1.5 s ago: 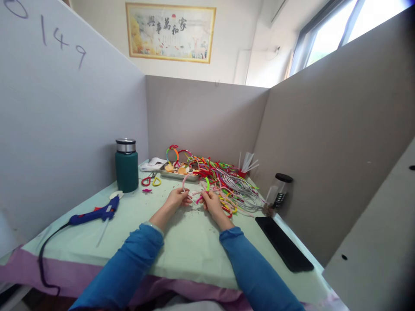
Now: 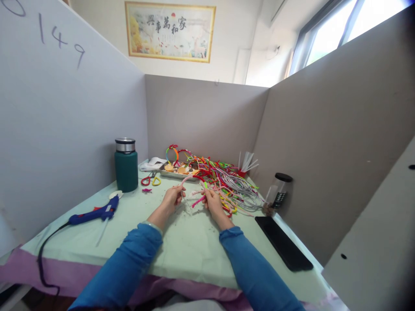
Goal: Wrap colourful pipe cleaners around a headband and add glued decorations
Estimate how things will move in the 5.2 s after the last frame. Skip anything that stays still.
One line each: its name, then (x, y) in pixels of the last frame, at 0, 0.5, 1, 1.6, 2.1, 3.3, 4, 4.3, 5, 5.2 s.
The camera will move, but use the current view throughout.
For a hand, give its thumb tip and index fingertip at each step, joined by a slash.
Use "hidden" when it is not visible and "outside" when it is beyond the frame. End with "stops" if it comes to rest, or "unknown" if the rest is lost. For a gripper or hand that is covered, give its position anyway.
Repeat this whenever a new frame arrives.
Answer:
multicoloured wrapped headband: (195, 181) (199, 182) (203, 184) (206, 193) (207, 194) (206, 198) (193, 205) stops
green pipe cleaner: hidden hidden hidden hidden hidden (237, 185) (195, 188) (194, 191) (188, 187) (186, 186)
pale pink pipe cleaner: (196, 193) (198, 192) (199, 193) (223, 188) (219, 196) hidden hidden hidden hidden hidden
left hand: (183, 186)/(184, 190) (183, 186)/(184, 189) (183, 187)/(183, 190) (187, 190)/(187, 193) (187, 191)/(188, 195) (191, 197)/(189, 201) (198, 191)/(199, 192) (193, 186)/(195, 189) (190, 186)/(183, 183) (188, 185)/(180, 181)
right hand: (206, 188)/(202, 194) (205, 190)/(202, 194) (205, 190)/(202, 195) (234, 184)/(230, 186) (229, 199)/(225, 199) (242, 181)/(240, 181) (209, 184)/(207, 184) (199, 195)/(196, 197) stops

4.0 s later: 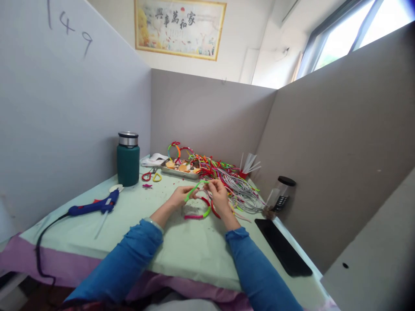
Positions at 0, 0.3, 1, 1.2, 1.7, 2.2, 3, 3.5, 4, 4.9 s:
green pipe cleaner: (196, 187) (195, 190) (189, 185) (187, 184) (191, 180) (187, 183) (186, 188) (186, 184) (186, 184) (193, 187)
left hand: (199, 190)/(200, 191) (194, 185)/(196, 187) (191, 184)/(184, 180) (189, 183)/(181, 179) (186, 180)/(183, 178) (194, 188)/(193, 192) (190, 186)/(189, 187) (177, 177)/(177, 177) (166, 175)/(166, 174) (170, 175)/(172, 175)
right hand: (210, 184)/(209, 184) (200, 194)/(196, 196) (199, 196)/(197, 196) (198, 195)/(197, 196) (201, 196)/(200, 198) (196, 198)/(196, 194) (203, 190)/(199, 197) (209, 191)/(206, 199) (215, 191)/(211, 198) (221, 188)/(218, 195)

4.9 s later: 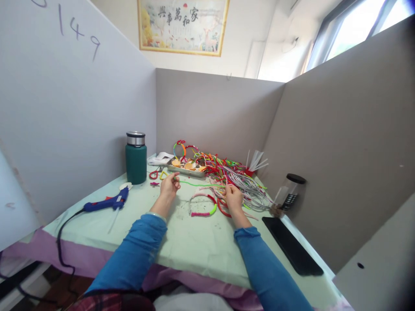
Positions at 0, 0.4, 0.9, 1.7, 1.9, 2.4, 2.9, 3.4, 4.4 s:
green pipe cleaner: (199, 185) (198, 202) (202, 212) (207, 215) (208, 215) (208, 214) (209, 213) (210, 213) (202, 212)
left hand: (176, 173)/(178, 173) (186, 176)/(189, 177) (201, 189)/(201, 194) (202, 195)/(203, 197) (201, 192)/(201, 194) (208, 195)/(206, 198) stops
right hand: (227, 185)/(224, 193) (223, 182)/(216, 188) (214, 187)/(208, 195) (207, 193)/(207, 196) (207, 195)/(206, 197) (210, 193)/(208, 194) (209, 192)/(208, 195) (207, 194)/(206, 197) (208, 197)/(208, 200)

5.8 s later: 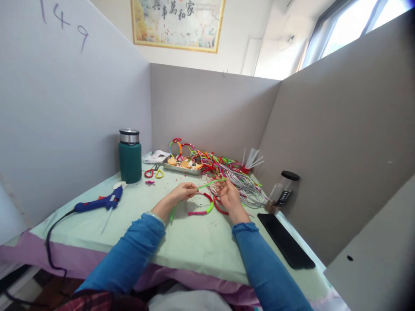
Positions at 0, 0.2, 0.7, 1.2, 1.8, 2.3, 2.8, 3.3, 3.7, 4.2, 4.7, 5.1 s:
multicoloured wrapped headband: (208, 198) (208, 198) (208, 198) (208, 198) (208, 198) (208, 198) (208, 198) (208, 198) (202, 197) (204, 194) (207, 194) (209, 211)
green pipe cleaner: (199, 187) (199, 187) (202, 188) (202, 189) (202, 190) (196, 187) (166, 198) (164, 196) (160, 193) (154, 197) (153, 205) (152, 205)
left hand: (200, 190)/(197, 191) (201, 190)/(197, 190) (201, 195)/(197, 196) (202, 190)/(198, 192) (203, 192)/(201, 196) (193, 187)/(193, 189) (201, 187)/(202, 186) (202, 189)/(202, 191) (193, 183)/(192, 185) (188, 186)/(190, 186) (195, 186)/(192, 185) (197, 190)/(197, 190)
right hand: (226, 177)/(224, 179) (213, 182)/(212, 183) (200, 190)/(203, 197) (206, 186)/(205, 193) (206, 185)/(208, 188) (213, 182)/(213, 183) (199, 190)/(200, 192) (197, 192)/(196, 194) (204, 191)/(202, 191) (206, 189)/(204, 190) (209, 186)/(206, 185) (201, 190)/(199, 191)

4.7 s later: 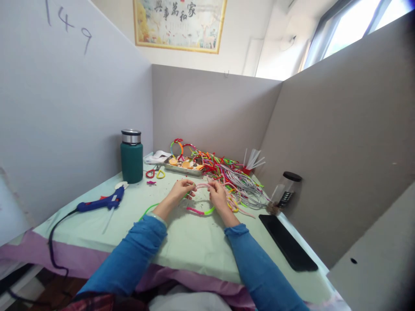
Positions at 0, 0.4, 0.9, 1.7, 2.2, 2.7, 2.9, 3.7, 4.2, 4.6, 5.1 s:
multicoloured wrapped headband: (208, 194) (211, 211) (213, 213) (214, 211) (210, 212) (211, 210) (211, 210) (210, 212) (208, 214) (203, 214) (203, 215)
left hand: (197, 186)/(194, 186) (199, 190)/(198, 190) (200, 188)/(201, 186) (199, 190)/(201, 187) (202, 187)/(199, 187) (201, 188)/(201, 188) (201, 189)/(201, 187) (200, 188)/(199, 192) stops
right hand: (210, 187)/(207, 185) (202, 191)/(200, 191) (202, 190)/(203, 194) (202, 189)/(203, 192) (201, 189)/(202, 191) (201, 189)/(202, 192) (201, 189)/(202, 192) (201, 188)/(202, 192) (201, 189)/(201, 192) (202, 190)/(200, 192) (202, 190)/(199, 189)

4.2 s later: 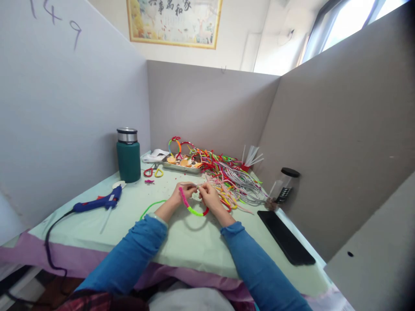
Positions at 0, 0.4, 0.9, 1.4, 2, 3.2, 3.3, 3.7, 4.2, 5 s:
green pipe cleaner: (158, 201) (159, 203) (160, 203) (157, 205) (190, 191) (191, 189) (191, 189) (191, 188) (161, 195) (162, 188)
left hand: (196, 189)/(199, 190) (197, 187)/(198, 191) (198, 188)/(199, 190) (200, 188)/(198, 193) (191, 178)/(192, 191) (180, 185)/(181, 188) (181, 186)/(181, 189) (181, 184)/(182, 186) (191, 191)/(192, 186) (195, 191)/(195, 191)

